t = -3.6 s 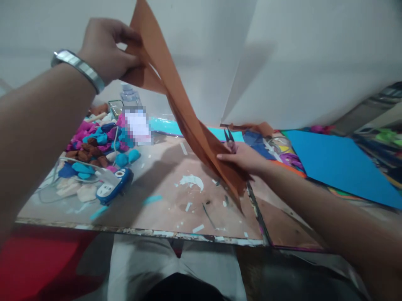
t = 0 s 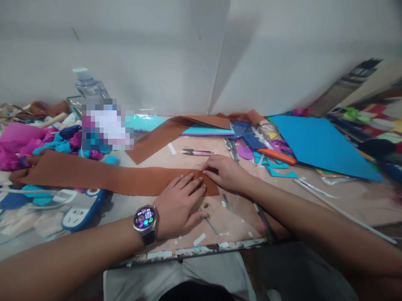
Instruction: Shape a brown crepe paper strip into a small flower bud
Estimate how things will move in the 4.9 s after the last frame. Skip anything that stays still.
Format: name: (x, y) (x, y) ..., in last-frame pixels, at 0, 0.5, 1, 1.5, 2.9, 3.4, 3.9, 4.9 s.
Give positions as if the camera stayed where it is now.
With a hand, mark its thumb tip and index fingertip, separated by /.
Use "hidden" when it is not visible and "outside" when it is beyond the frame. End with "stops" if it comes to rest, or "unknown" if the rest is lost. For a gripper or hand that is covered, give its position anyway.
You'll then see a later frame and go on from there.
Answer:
left hand: (209, 215)/(207, 187) (209, 213)/(208, 186) (209, 216)/(208, 195) (210, 215)/(210, 189) (202, 204)/(200, 178) (201, 206)/(193, 180) (205, 211)/(199, 181) (205, 210)/(201, 184)
right hand: (205, 171)/(204, 173) (208, 172)/(204, 162) (205, 171)/(203, 166) (206, 171)/(203, 163) (205, 172)/(201, 171) (202, 178)/(194, 174) (204, 176)/(195, 173) (211, 177)/(198, 182)

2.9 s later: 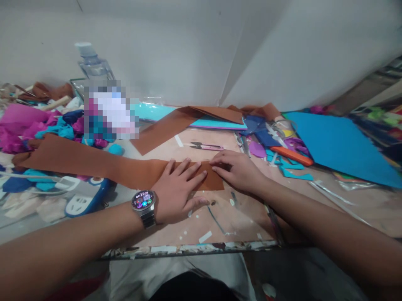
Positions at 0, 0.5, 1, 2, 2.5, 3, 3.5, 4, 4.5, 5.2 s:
left hand: (209, 201)/(207, 173) (209, 203)/(200, 175) (213, 209)/(207, 177) (213, 208)/(208, 180) (212, 209)/(209, 179) (213, 210)/(209, 180) (212, 210)/(209, 179) (205, 204)/(199, 170) (207, 212)/(203, 180) (208, 211)/(203, 180)
right hand: (214, 167)/(209, 166) (210, 173)/(201, 169) (212, 172)/(203, 168) (219, 173)/(205, 177) (217, 175)/(201, 175) (216, 178)/(199, 177) (217, 178)/(198, 177) (217, 177)/(201, 173) stops

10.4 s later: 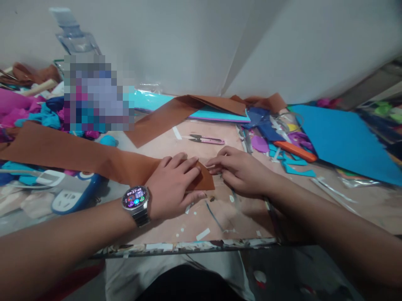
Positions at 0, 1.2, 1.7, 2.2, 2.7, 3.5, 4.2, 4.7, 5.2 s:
left hand: (207, 194)/(201, 172) (206, 195)/(198, 175) (208, 197)/(202, 171) (208, 197)/(202, 177) (200, 179)/(197, 181) (206, 194)/(207, 171) (207, 194)/(207, 168) (207, 193)/(207, 167) (205, 190)/(200, 163)
right hand: (224, 171)/(205, 166) (154, 130)/(135, 127) (217, 162)/(210, 161) (212, 168)/(201, 162) (217, 164)/(208, 162) (213, 168)/(209, 165) (216, 166)/(208, 167) (213, 169)/(206, 168) (211, 169)/(203, 170)

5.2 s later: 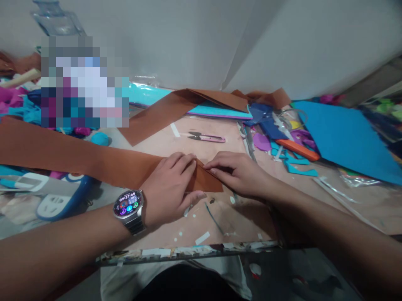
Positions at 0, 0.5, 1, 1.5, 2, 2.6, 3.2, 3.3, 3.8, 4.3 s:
left hand: (205, 192)/(199, 163) (202, 190)/(199, 160) (203, 189)/(200, 159) (204, 192)/(204, 163) (205, 193)/(202, 161) (209, 197)/(206, 166) (207, 194)/(201, 164) (207, 194)/(200, 163) (208, 198)/(205, 170) (208, 204)/(207, 179)

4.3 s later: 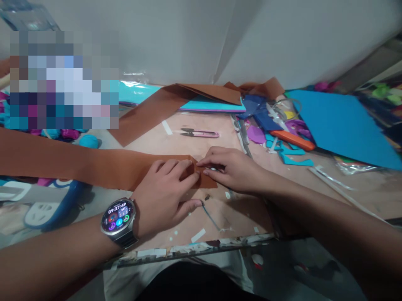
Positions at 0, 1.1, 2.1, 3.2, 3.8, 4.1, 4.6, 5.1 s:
left hand: (202, 201)/(200, 176) (203, 205)/(200, 177) (206, 203)/(198, 164) (208, 207)/(206, 172) (208, 213)/(208, 177) (209, 213)/(209, 177) (207, 213)/(205, 178) (207, 212)/(201, 180)
right hand: (206, 170)/(196, 168) (204, 170)/(195, 167) (208, 165)/(196, 166) (221, 171)/(216, 183) (223, 168)/(217, 179) stops

